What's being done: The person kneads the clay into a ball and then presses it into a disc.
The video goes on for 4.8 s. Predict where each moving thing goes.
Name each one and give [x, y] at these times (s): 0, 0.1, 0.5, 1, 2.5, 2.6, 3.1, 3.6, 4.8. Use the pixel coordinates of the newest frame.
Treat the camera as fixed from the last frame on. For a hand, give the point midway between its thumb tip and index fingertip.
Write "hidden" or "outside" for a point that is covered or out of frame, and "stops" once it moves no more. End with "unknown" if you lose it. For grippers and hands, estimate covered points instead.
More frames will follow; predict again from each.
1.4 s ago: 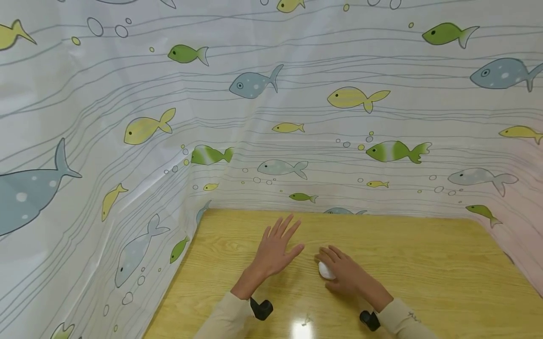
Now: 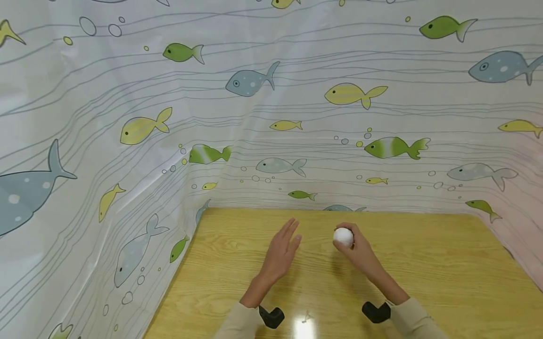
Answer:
white clay lump: [343, 238] [344, 238] [349, 239] [343, 237] [324, 248] [324, 249] [327, 252] [325, 254] [321, 253]
left hand: [294, 229] [295, 229] [298, 228] [304, 222] [310, 214] unknown
right hand: [331, 235] [331, 232] [337, 226] [338, 217] [323, 223] stops

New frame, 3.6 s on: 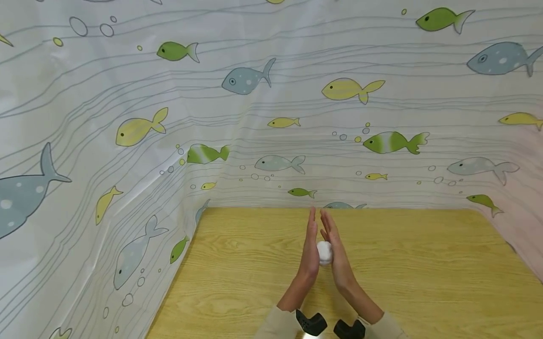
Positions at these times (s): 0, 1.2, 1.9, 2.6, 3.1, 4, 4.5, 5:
white clay lump: [324, 252] [321, 251] [314, 253] [321, 255] [329, 256] [321, 256] [313, 257] [312, 255]
left hand: [309, 216] [302, 214] [293, 213] [303, 223] [311, 230] [304, 219] [293, 218] [291, 221]
right hand: [327, 221] [324, 224] [321, 229] [330, 221] [341, 216] [327, 229] [320, 233] [325, 230]

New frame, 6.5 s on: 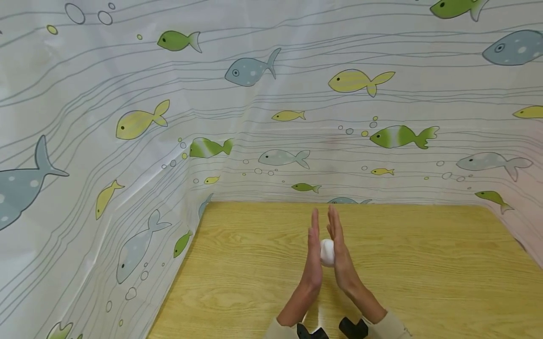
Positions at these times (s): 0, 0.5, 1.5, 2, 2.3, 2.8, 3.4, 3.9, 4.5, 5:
white clay lump: [327, 252] [319, 252] [318, 256] [322, 253] [324, 253] [325, 253] [323, 253] [315, 254] stops
left hand: [307, 219] [298, 213] [297, 222] [306, 227] [307, 229] [308, 229] [299, 223] [289, 217] [287, 216] [296, 221]
right hand: [333, 222] [325, 230] [329, 233] [330, 223] [331, 221] [329, 221] [324, 228] [319, 234] [316, 240] [320, 237]

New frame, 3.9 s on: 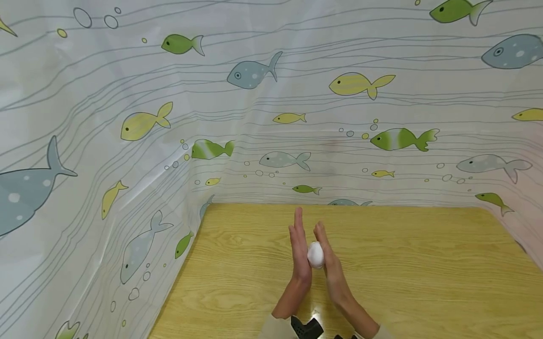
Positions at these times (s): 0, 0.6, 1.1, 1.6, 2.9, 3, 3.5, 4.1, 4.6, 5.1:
white clay lump: [316, 254] [314, 257] [317, 255] [325, 253] [315, 251] [313, 253] [315, 256] [321, 258] [329, 259] [343, 265]
left hand: [290, 217] [288, 217] [297, 222] [307, 224] [294, 211] [293, 211] [294, 214] [301, 222] [301, 227] [313, 239]
right hand: [319, 235] [317, 241] [321, 237] [327, 227] [318, 236] [317, 238] [318, 243] [321, 242] [321, 247] [325, 259]

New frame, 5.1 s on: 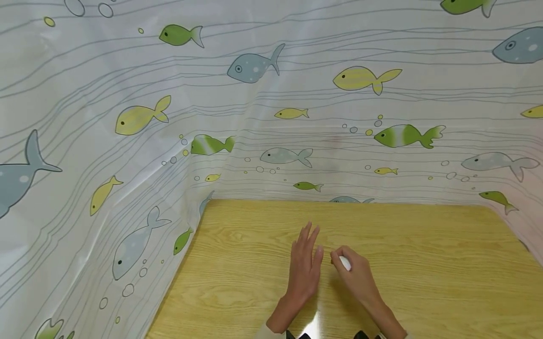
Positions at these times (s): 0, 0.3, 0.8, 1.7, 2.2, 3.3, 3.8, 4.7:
white clay lump: [345, 264] [353, 265] [360, 267] [363, 271] [362, 273] [363, 272] [359, 276] [359, 275]
left hand: [315, 238] [315, 243] [310, 254] [308, 258] stops
right hand: [327, 257] [335, 259] [346, 263] [350, 264] [345, 257] [345, 253] stops

